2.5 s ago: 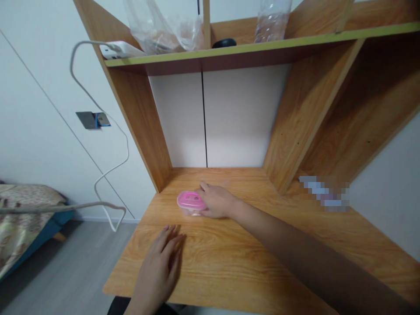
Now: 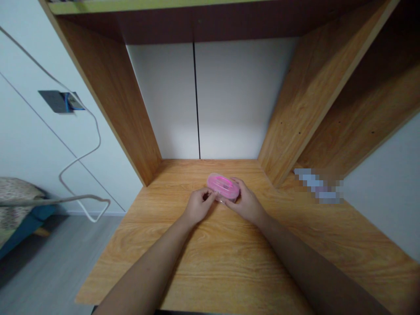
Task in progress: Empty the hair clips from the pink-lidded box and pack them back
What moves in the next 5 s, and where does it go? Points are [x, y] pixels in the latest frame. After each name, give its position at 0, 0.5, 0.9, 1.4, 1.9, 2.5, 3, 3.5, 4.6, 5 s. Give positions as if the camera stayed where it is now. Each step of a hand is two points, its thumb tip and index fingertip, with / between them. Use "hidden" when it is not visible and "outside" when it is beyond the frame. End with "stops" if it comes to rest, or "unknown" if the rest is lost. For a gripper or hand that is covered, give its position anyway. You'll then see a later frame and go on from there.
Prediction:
clear plastic hinged box: [222, 190] [220, 192] [219, 193] [219, 193] [218, 192] [218, 192] [235, 180] [240, 177] stops
pink oval tray: [223, 186] [222, 191] [219, 190] [218, 190] [217, 187] [217, 184] [210, 180] [215, 188] [223, 191] [206, 180]
small dark ring-shaped clip: [226, 186] [222, 189] [219, 189] [219, 188] [221, 186] [220, 182] [213, 176] [220, 188] [231, 205] [231, 205]
left hand: [218, 194]/[216, 201] [215, 191]/[216, 185] [219, 195]/[213, 176] [221, 199]/[210, 177] [217, 197]/[210, 180] [217, 194]/[207, 179] [212, 188]/[200, 174] [212, 196]/[210, 181] [218, 199]/[218, 185] [206, 187]/[198, 176]
right hand: [223, 200]/[229, 179] [222, 202]/[230, 177] [222, 203]/[231, 173] [222, 201]/[224, 183] [225, 198]/[226, 181] [224, 199]/[226, 184] [235, 187]/[243, 173] [239, 183]/[249, 173] stops

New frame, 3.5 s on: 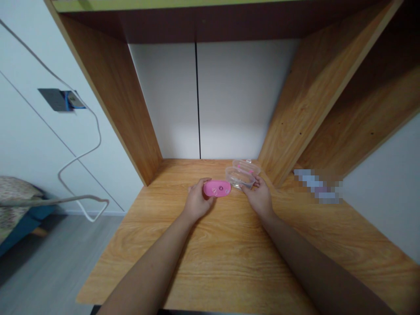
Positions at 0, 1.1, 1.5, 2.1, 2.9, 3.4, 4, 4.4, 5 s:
clear plastic hinged box: [241, 177] [242, 176] [241, 177] [232, 178] [220, 185] [227, 185] [231, 185] [234, 187] [231, 183]
pink oval tray: [217, 188] [225, 190] [208, 180] [196, 181] stops
long black hair clips: hidden hidden hidden [236, 183] [225, 184] [227, 184] [233, 196] [238, 205] [238, 205]
gold decorative hair clips: hidden hidden hidden [229, 179] [215, 188] [221, 186] [226, 198] [229, 206] [229, 206]
small dark ring-shaped clip: [221, 188] [233, 205] [233, 205] [233, 205] [233, 205] [233, 205] [233, 205] hidden hidden
left hand: [214, 196]/[212, 180] [220, 199]/[220, 185] [208, 187]/[199, 176] [197, 182]/[190, 173] [208, 184]/[206, 170] [216, 196]/[219, 178] [217, 201]/[230, 190] [218, 202]/[235, 195] [217, 201]/[229, 186]
right hand: [240, 183]/[251, 173] [242, 183]/[252, 172] [241, 184]/[251, 173] [234, 186]/[243, 174] [230, 195]/[231, 178] [241, 193]/[237, 179] [249, 183]/[248, 177] [257, 177]/[250, 177] [253, 177]/[248, 177]

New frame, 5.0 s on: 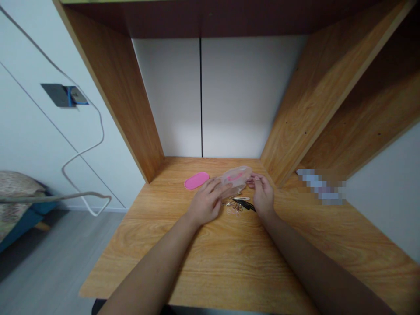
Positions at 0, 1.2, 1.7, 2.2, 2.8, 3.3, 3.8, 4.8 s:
clear plastic hinged box: [234, 181] [222, 182] [222, 181] [221, 178] stops
left hand: [219, 199]/[232, 185] [214, 189]/[211, 178] [214, 189]/[210, 174] [213, 189]/[209, 171] [220, 196]/[224, 194] [227, 210]/[231, 204] [226, 205]/[230, 204] [223, 202]/[229, 201]
right hand: [256, 176]/[250, 176] [242, 184]/[240, 177] [242, 185]/[238, 178] [241, 185]/[239, 179] [241, 187]/[238, 181] [236, 190]/[233, 185] [236, 188]/[233, 184] [239, 187]/[234, 174]

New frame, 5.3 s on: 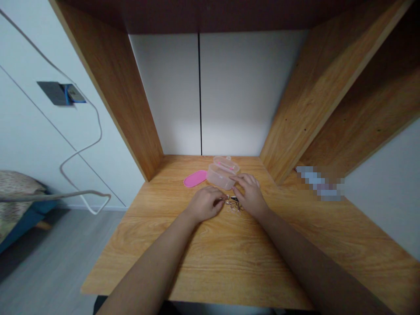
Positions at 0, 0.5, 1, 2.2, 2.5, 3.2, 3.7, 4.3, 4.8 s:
shiny metal hair clip: [238, 196] [238, 196] hidden [232, 199] [232, 199] [225, 198] [223, 197] [224, 189] [217, 179]
gold decorative hair clips: [230, 202] [231, 204] hidden [227, 213] stops
left hand: [223, 202]/[228, 201] [222, 201]/[227, 200] [245, 228]/[249, 203] [231, 205]/[238, 197] [227, 200]/[234, 193] [219, 200]/[221, 200] [219, 200]/[224, 196] [219, 192]/[222, 191] [212, 183]/[213, 181]
right hand: [234, 187]/[229, 177] [240, 180]/[238, 178] [238, 181]/[236, 179] [238, 181]/[236, 179] [238, 181]/[236, 179] [238, 181]/[236, 179] [237, 181]/[236, 179] [235, 183]/[233, 181] [232, 186]/[230, 184]

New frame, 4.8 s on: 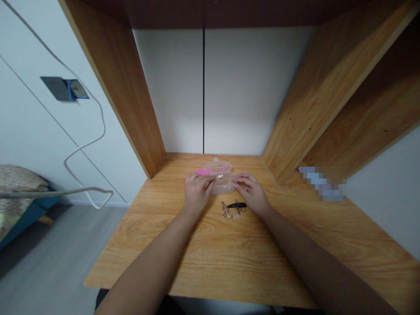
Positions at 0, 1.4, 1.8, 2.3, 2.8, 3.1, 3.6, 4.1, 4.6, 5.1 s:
long black hair clips: [238, 205] [238, 205] [238, 205] [238, 205] [241, 205] [242, 204] [232, 192] [223, 180] [226, 185] [220, 177]
left hand: [215, 181]/[215, 179] [226, 197]/[232, 192] [238, 213]/[239, 208] [231, 204]/[238, 201] [236, 206]/[236, 207] [237, 207]/[237, 208] [228, 197]/[235, 192] [213, 185]/[222, 177] [218, 187]/[227, 183] [213, 180]/[214, 175]

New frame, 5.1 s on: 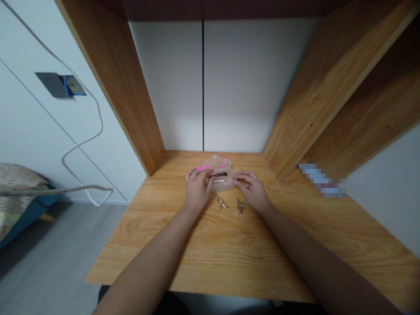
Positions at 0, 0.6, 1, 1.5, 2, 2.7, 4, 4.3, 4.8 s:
long black hair clips: [220, 174] [219, 179] stops
left hand: [213, 178]/[213, 172] [220, 185]/[226, 182] [242, 213]/[250, 212] [240, 211]/[243, 210] [238, 203]/[241, 200] [238, 210]/[238, 210] [231, 198]/[239, 199] [225, 201]/[234, 201] [218, 202]/[226, 201]

